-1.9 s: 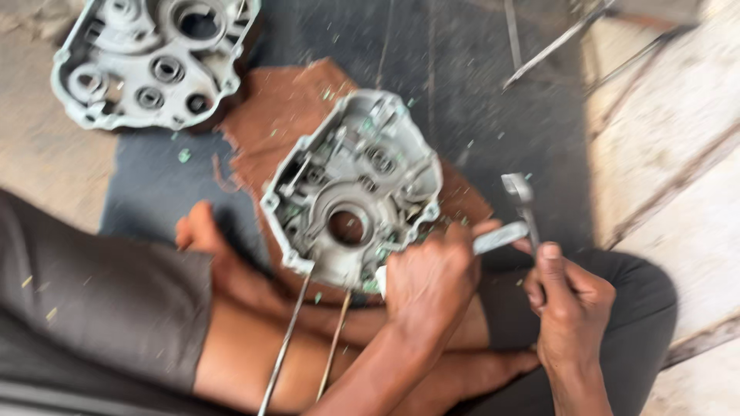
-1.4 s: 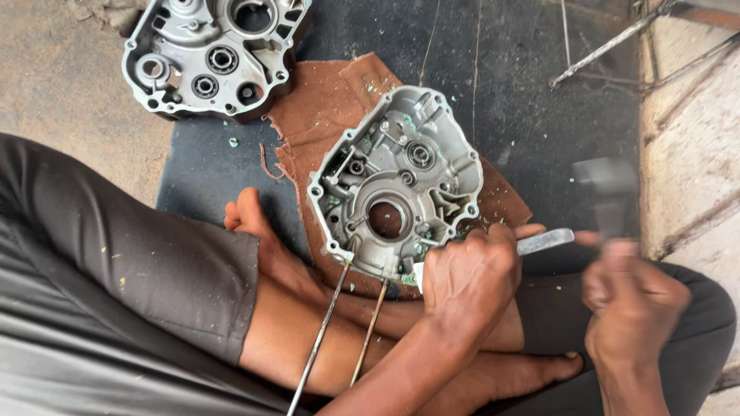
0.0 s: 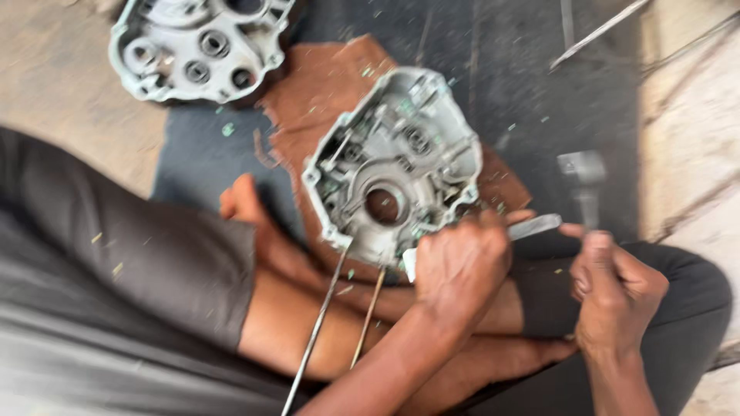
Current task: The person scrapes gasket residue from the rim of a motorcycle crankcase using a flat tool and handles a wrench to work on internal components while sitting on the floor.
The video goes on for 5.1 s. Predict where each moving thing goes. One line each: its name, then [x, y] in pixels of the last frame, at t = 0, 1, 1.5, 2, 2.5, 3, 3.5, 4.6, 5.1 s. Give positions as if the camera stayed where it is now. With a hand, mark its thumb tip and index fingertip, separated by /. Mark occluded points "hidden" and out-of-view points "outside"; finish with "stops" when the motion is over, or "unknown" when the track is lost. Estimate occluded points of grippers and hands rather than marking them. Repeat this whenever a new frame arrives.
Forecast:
flat metal scraper: [483, 243] [521, 272] [520, 284] [518, 271] [508, 267] [512, 277] [500, 285] [509, 282] [509, 284]
open-ended steel wrench: [590, 222] [632, 217] [631, 218] [627, 215] [626, 216] [643, 250] [640, 253] [656, 314] [650, 299]
left hand: [502, 223]/[491, 239] [572, 332]/[567, 277] [599, 307]/[567, 296] [563, 293]/[531, 280] [551, 278]/[516, 272] [541, 274]/[518, 281] [526, 279]/[509, 278] [542, 281]/[516, 279] [539, 279]/[515, 279]
right hand: [586, 233]/[563, 239] [644, 222]/[601, 227] [647, 226]/[601, 228] [638, 223]/[594, 224] [647, 226]/[594, 228] [653, 259]/[613, 289] [664, 263]/[604, 297] [641, 306]/[621, 329] [633, 294]/[612, 325]

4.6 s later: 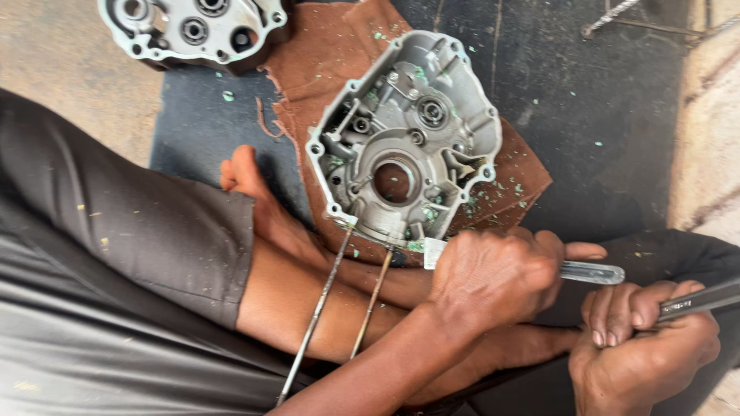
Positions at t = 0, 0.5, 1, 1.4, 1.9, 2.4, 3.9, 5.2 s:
flat metal scraper: [524, 265] [524, 267] [517, 263] [542, 280] [530, 268] [527, 263] [517, 257] [505, 258]
open-ended steel wrench: [688, 304] [682, 287] [643, 276] [698, 272] [683, 272] [682, 284] [613, 262] [679, 266]
left hand: [561, 264]/[531, 261] [557, 262]/[531, 262] [555, 270]/[538, 260] [576, 293]/[550, 280] [572, 269]/[541, 270] [569, 260]/[541, 265] [565, 244]/[535, 263] [552, 240]/[529, 254]
right hand: [670, 295]/[646, 319] [661, 281]/[635, 313] [665, 274]/[628, 310] [683, 268]/[651, 299] [670, 267]/[638, 314] [670, 272]/[631, 315] [624, 266]/[598, 311] [651, 266]/[632, 311]

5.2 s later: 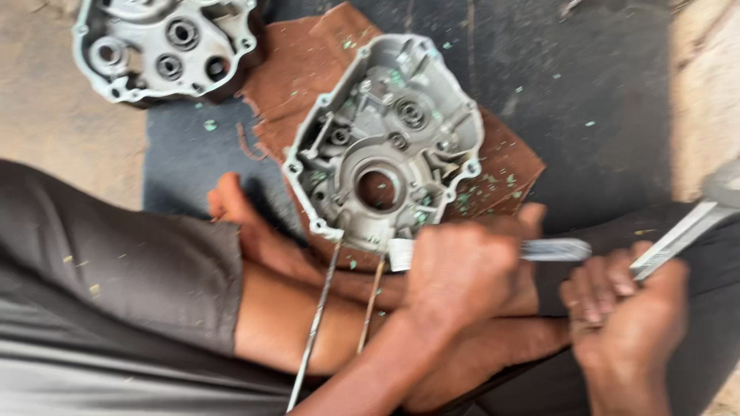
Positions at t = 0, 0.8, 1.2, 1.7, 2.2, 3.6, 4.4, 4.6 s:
flat metal scraper: [490, 252] [515, 264] [513, 264] [516, 263] [509, 261] [515, 265] [525, 278] [512, 267]
open-ended steel wrench: [673, 243] [666, 242] [638, 271] [661, 254] [613, 260] [634, 263] [678, 270] [673, 267]
left hand: [534, 229]/[514, 245] [563, 230]/[523, 273] [560, 229]/[525, 269] [561, 232]/[525, 273] [540, 241]/[519, 260] [559, 232]/[521, 277] [579, 275]/[530, 286] [560, 234]/[517, 274]
right hand: [645, 246]/[629, 294] [649, 243]/[631, 294] [620, 271]/[597, 311] [645, 254]/[615, 305] [663, 268]/[619, 309] [628, 272]/[604, 318] [692, 250]/[654, 304] [680, 252]/[645, 303]

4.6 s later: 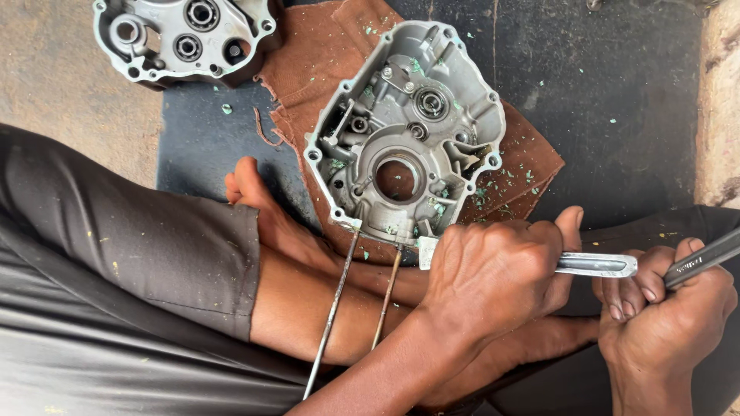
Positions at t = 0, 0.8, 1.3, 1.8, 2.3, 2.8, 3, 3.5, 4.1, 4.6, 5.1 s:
flat metal scraper: [527, 260] [505, 254] [516, 260] [520, 257] [510, 258] [536, 287] [530, 281] [527, 267] [518, 265] [520, 262] [520, 257]
open-ended steel wrench: [694, 263] [707, 300] [696, 295] [646, 264] [685, 283] [700, 272] [694, 261] [688, 276] [655, 282] [631, 274] [636, 265]
left hand: [579, 227]/[531, 267] [548, 231]/[512, 264] [561, 244]/[521, 272] [573, 236]/[530, 267] [557, 240]/[516, 265] [601, 277]/[553, 297] [591, 278]/[549, 290] [574, 276]/[543, 281] [572, 273]/[546, 271] [580, 245]/[552, 269] [574, 242]/[545, 264]
right hand: [702, 249]/[663, 300] [736, 281]/[657, 319] [717, 270]/[655, 323] [688, 271]/[619, 314] [657, 248]/[616, 274] [712, 247]/[673, 302] [695, 246]/[660, 302] [695, 254]/[647, 312] [615, 267]/[622, 295] [651, 263]/[615, 308] [640, 261]/[611, 304]

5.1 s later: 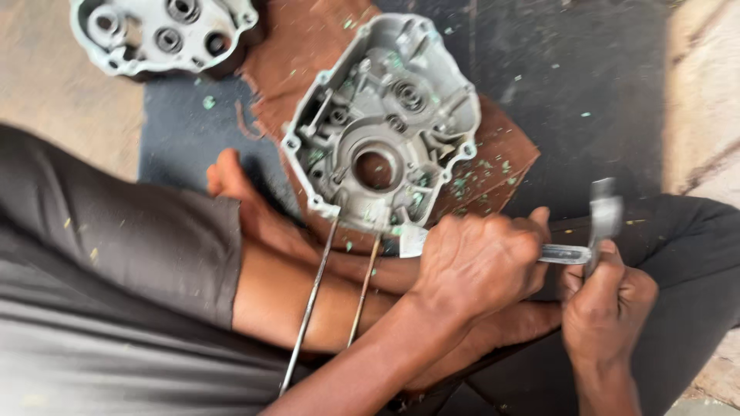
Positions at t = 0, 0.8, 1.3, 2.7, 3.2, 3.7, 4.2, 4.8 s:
flat metal scraper: [495, 248] [489, 252] [490, 246] [516, 275] [498, 217] [563, 221] [590, 253] [634, 303]
open-ended steel wrench: [595, 248] [607, 254] [594, 245] [536, 225] stops
silver crankcase half with large bore and two long studs: [382, 125] [382, 125] [382, 125] [382, 125] [322, 147] [264, 136] hidden hidden
left hand: [544, 231]/[518, 254] [540, 229]/[514, 258] [540, 232]/[517, 248] [467, 307]/[458, 287] [252, 237]/[231, 230] outside unknown
right hand: [606, 250]/[581, 291] [623, 260]/[586, 287] [604, 259]/[575, 295] [528, 245]/[488, 238] [502, 232]/[498, 203] [555, 202]/[546, 183] [591, 260]/[567, 243] [642, 286]/[597, 295]

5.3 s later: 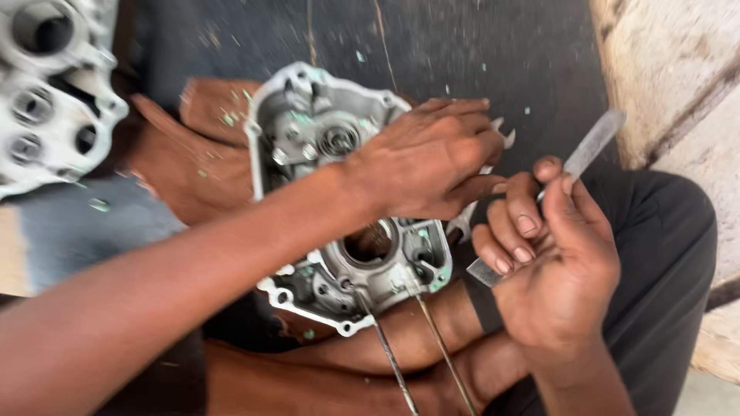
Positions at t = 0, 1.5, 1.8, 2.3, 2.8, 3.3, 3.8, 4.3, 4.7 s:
flat metal scraper: [548, 196] [511, 160] [509, 158] [525, 181] [518, 182] [515, 189] [508, 167] [511, 175] [509, 176]
silver crankcase half with large bore and two long studs: [353, 199] [372, 160] [368, 165] [365, 169] [365, 172] [364, 175] [358, 163] [361, 165] [354, 168]
left hand: [493, 186]/[479, 155] [487, 180]/[455, 179] [493, 169]/[450, 182] [464, 175]/[456, 177] [463, 180]/[459, 178] [467, 192]/[461, 180] [454, 190]/[448, 183] [464, 184]/[456, 177] [461, 182]/[451, 183]
right hand: [576, 176]/[537, 180] [520, 132]/[495, 199] [517, 135]/[498, 200] [530, 168]/[503, 229] [534, 170]/[503, 224] [547, 163]/[506, 220] [516, 150]/[492, 215] [528, 159]/[493, 210] [547, 139]/[505, 202]

